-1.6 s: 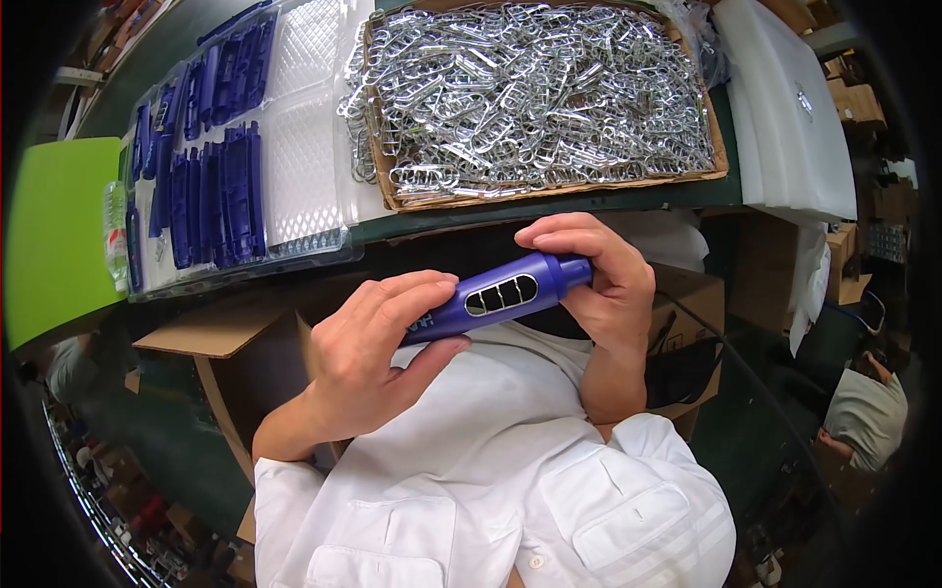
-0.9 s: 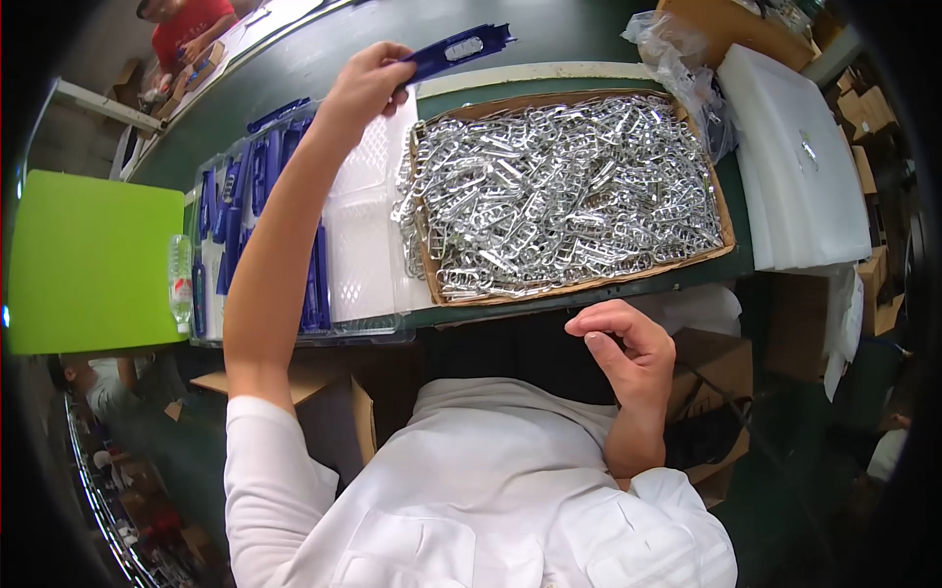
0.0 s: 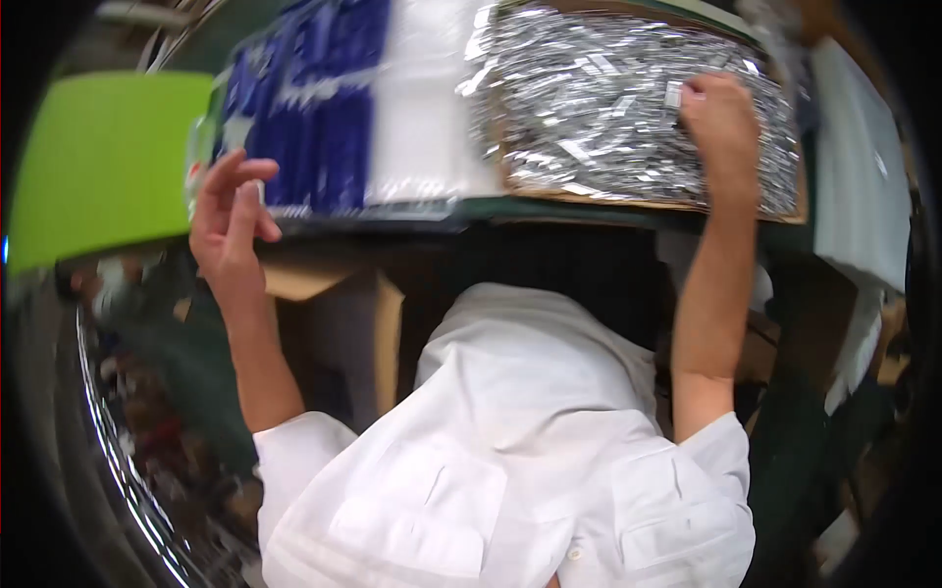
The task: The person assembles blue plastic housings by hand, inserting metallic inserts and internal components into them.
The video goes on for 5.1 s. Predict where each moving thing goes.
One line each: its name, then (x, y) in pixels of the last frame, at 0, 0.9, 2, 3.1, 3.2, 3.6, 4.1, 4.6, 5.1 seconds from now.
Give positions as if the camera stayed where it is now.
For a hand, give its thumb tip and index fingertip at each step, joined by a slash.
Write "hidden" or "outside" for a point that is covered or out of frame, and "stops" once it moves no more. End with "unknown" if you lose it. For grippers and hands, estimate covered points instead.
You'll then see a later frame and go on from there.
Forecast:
blue plastic housing: hidden (340, 378) (311, 347) (547, 302) (546, 298) (556, 299) (563, 275) (552, 287) (543, 290)
chrome insert: (674, 96) hidden (622, 175) (546, 304) (545, 298) (553, 301) (557, 275) (557, 278) (549, 287)
left hand: (247, 183)/(242, 147) (352, 387)/(347, 389) (325, 348)/(317, 332) (517, 329)/(549, 304) (515, 325)/(547, 299) (523, 331)/(547, 297) (542, 290)/(536, 305) (546, 278)/(540, 307) (506, 319)/(534, 278)
right hand: (687, 86)/(697, 80) (788, 135)/(787, 122) (644, 168)/(649, 149) (577, 283)/(591, 287) (576, 279)/(590, 281) (591, 277)/(614, 238) (568, 275)/(586, 252) (571, 260)/(581, 232) (604, 288)/(600, 243)

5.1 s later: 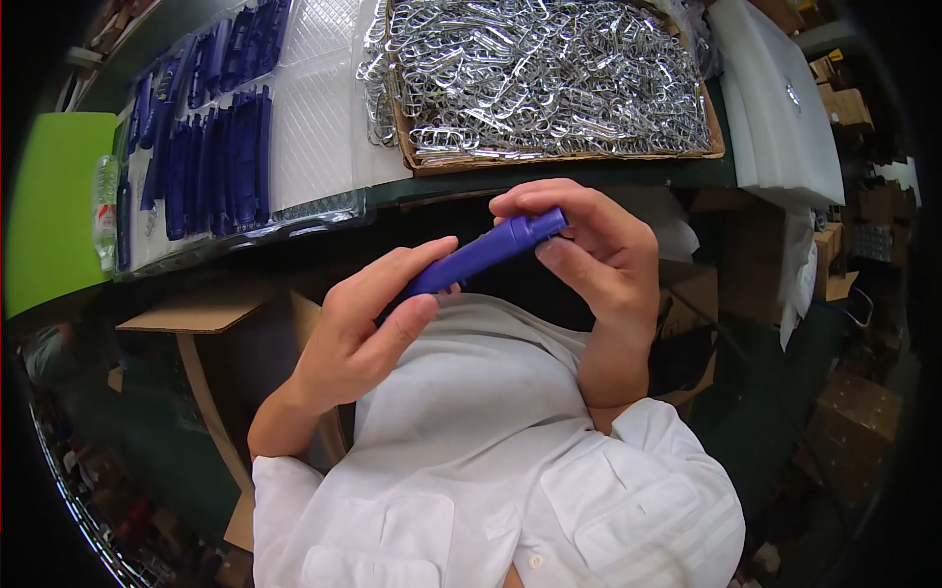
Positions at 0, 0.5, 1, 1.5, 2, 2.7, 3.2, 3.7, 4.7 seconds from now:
blue plastic housing: (471, 260) (469, 270) (475, 243) outside outside hidden hidden hidden hidden
chrome insert: (476, 259) (469, 270) (487, 241) outside hidden hidden hidden hidden hidden
blue plastic housing: hidden hidden hidden hidden hidden (321, 444) (339, 434) (322, 415) (283, 404)
left hand: (437, 302)/(458, 252) (423, 304)/(429, 251) (433, 279)/(427, 217) outside outside (264, 404)/(264, 397) (346, 438)/(337, 436) (329, 414)/(321, 417) (266, 387)/(269, 382)
right hand: (536, 242)/(522, 195) (534, 248)/(524, 213) (546, 222)/(540, 182) (606, 176)/(627, 126) (660, 152)/(674, 118) (565, 20)/(569, 11) (632, 18)/(645, 22) (647, 54)/(650, 39) (531, 152)/(533, 125)

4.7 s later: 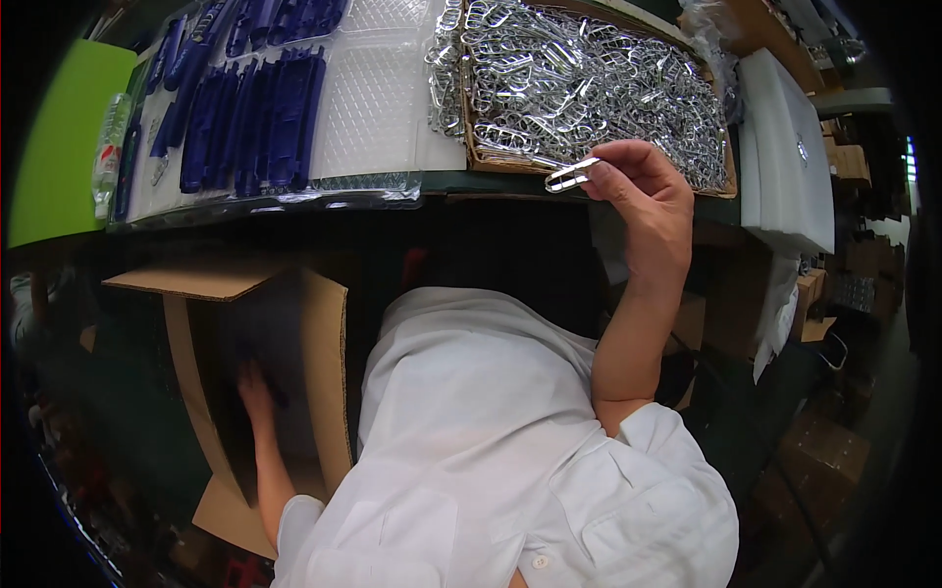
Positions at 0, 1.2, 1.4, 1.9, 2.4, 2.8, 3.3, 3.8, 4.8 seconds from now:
blue plastic housing: (271, 384) (554, 293) (548, 291) (537, 285) (549, 286) (545, 264) (544, 287) (549, 294) (550, 234)
chrome insert: (571, 175) (565, 301) (560, 298) (546, 285) (545, 291) (548, 293) (552, 294) (557, 296) (560, 220)
left hand: (253, 364)/(256, 359) (531, 329)/(549, 290) (530, 328)/(548, 286) (521, 316)/(541, 275) (526, 309)/(549, 280) (531, 273)/(544, 275) (523, 322)/(539, 266) (507, 316)/(534, 262) (510, 266)/(535, 206)
right hand: (592, 165)/(595, 141) (592, 284)/(607, 278) (588, 276)/(604, 274) (571, 268)/(588, 263) (567, 272)/(588, 232) (553, 261)/(574, 240) (576, 285)/(592, 253) (613, 276)/(628, 252) (617, 232)/(641, 211)

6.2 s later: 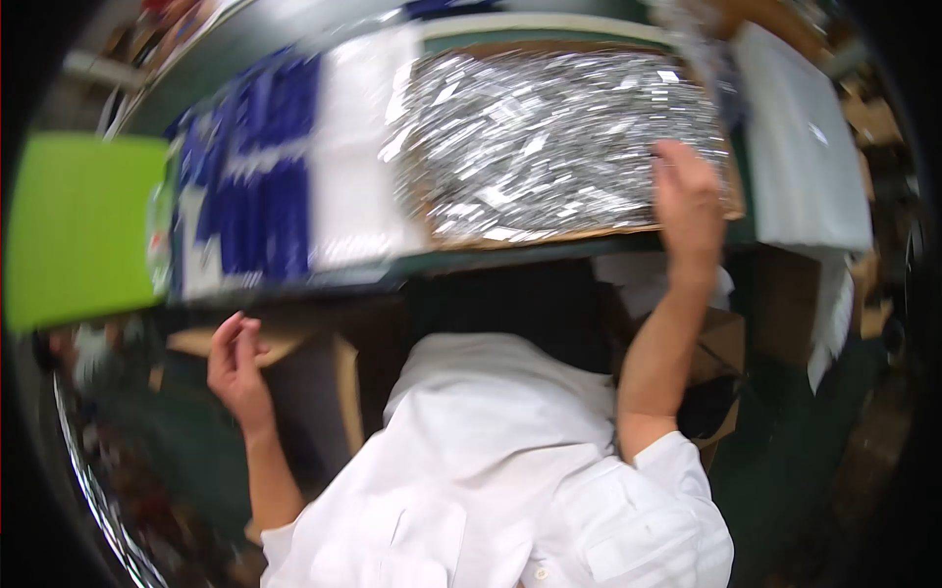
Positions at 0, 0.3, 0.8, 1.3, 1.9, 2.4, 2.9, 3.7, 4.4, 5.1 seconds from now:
blue plastic housing: hidden hidden (314, 432) (303, 426) (336, 341) (334, 343) (269, 403) (412, 324) (466, 333) (457, 323)
chrome insert: hidden hidden hidden hidden (566, 182) (527, 214) (522, 224) (540, 311) (464, 340) (458, 328)
left hand: (246, 329)/(242, 311) (281, 418)/(280, 407) (332, 444)/(316, 440) (327, 431)/(311, 435) (335, 363)/(332, 344) (332, 364)/(330, 356) (266, 410)/(275, 399) (386, 326)/(444, 318) (468, 373)/(476, 334) (461, 354)/(470, 319)
right hand: (666, 166)/(667, 149) (669, 129)/(672, 110) (708, 100)/(710, 88) (678, 145)/(688, 125) (591, 179)/(592, 151) (547, 202)/(551, 190) (541, 214)/(546, 205) (564, 302)/(581, 286) (487, 322)/(496, 318) (478, 307)/(487, 296)

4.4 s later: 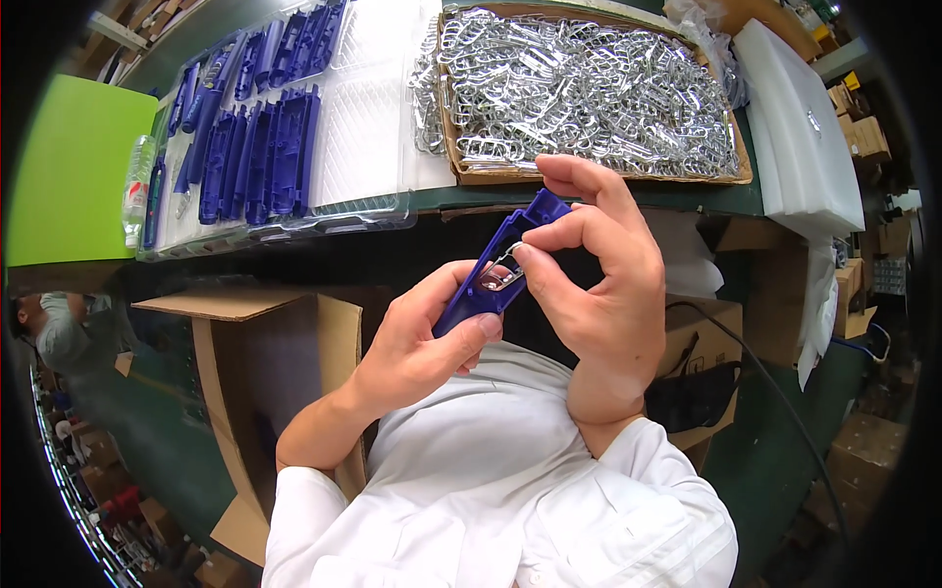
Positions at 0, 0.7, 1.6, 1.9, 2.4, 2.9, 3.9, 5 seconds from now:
blue plastic housing: (497, 268) (484, 259) (486, 222) (488, 251) (486, 249) (495, 233) (522, 221) (616, 306)
chrome insert: (502, 269) (484, 265) (477, 236) (487, 237) (498, 245) (506, 231) (522, 234) hidden
left hand: (497, 321)/(500, 278) (485, 301)/(492, 262) (471, 242)/(481, 248) (457, 294)/(458, 220) (453, 297)/(441, 228) (458, 282)/(452, 215) (501, 252)/(503, 226) (607, 308)/(623, 263)
right hand: (528, 247)/(542, 237) (513, 234)/(530, 213) (497, 205)/(509, 183) (536, 239)/(535, 197) (562, 218)/(555, 179) (566, 203)/(563, 166) (570, 219)/(567, 112) (630, 295)/(658, 208)

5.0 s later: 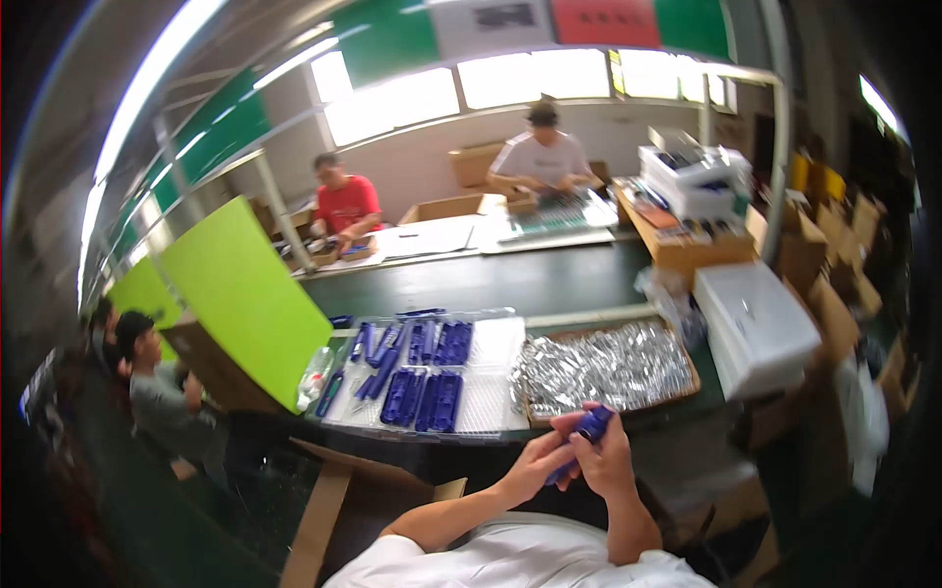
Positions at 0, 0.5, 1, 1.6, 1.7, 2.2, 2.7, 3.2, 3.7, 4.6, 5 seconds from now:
blue plastic housing: (577, 445) (600, 418) (588, 408) (611, 406) (612, 406) (624, 402) (616, 417) (623, 411) (587, 409) (624, 420) (623, 415)
chrome insert: hidden hidden hidden hidden hidden (625, 397) (629, 419) (640, 413) (735, 350) (725, 329) (725, 329)
left hand: (572, 445)/(585, 436) (595, 416)/(604, 421) (583, 407)/(587, 417) (606, 406)/(610, 414) (607, 405)/(610, 411) (623, 398)/(624, 388) (615, 403)/(620, 412) (624, 403)/(620, 422) (589, 391)/(586, 414) (624, 415)/(618, 430) (623, 411)/(613, 432)
right hand: (575, 434)/(584, 407) (600, 407)/(605, 382) (588, 401)/(588, 380) (615, 402)/(623, 379) (614, 401)/(623, 381) (652, 391)/(627, 377) (651, 401)/(633, 390) (660, 398)/(642, 381) (755, 340)/(751, 326) (664, 390)/(626, 385) (665, 397)/(634, 387)

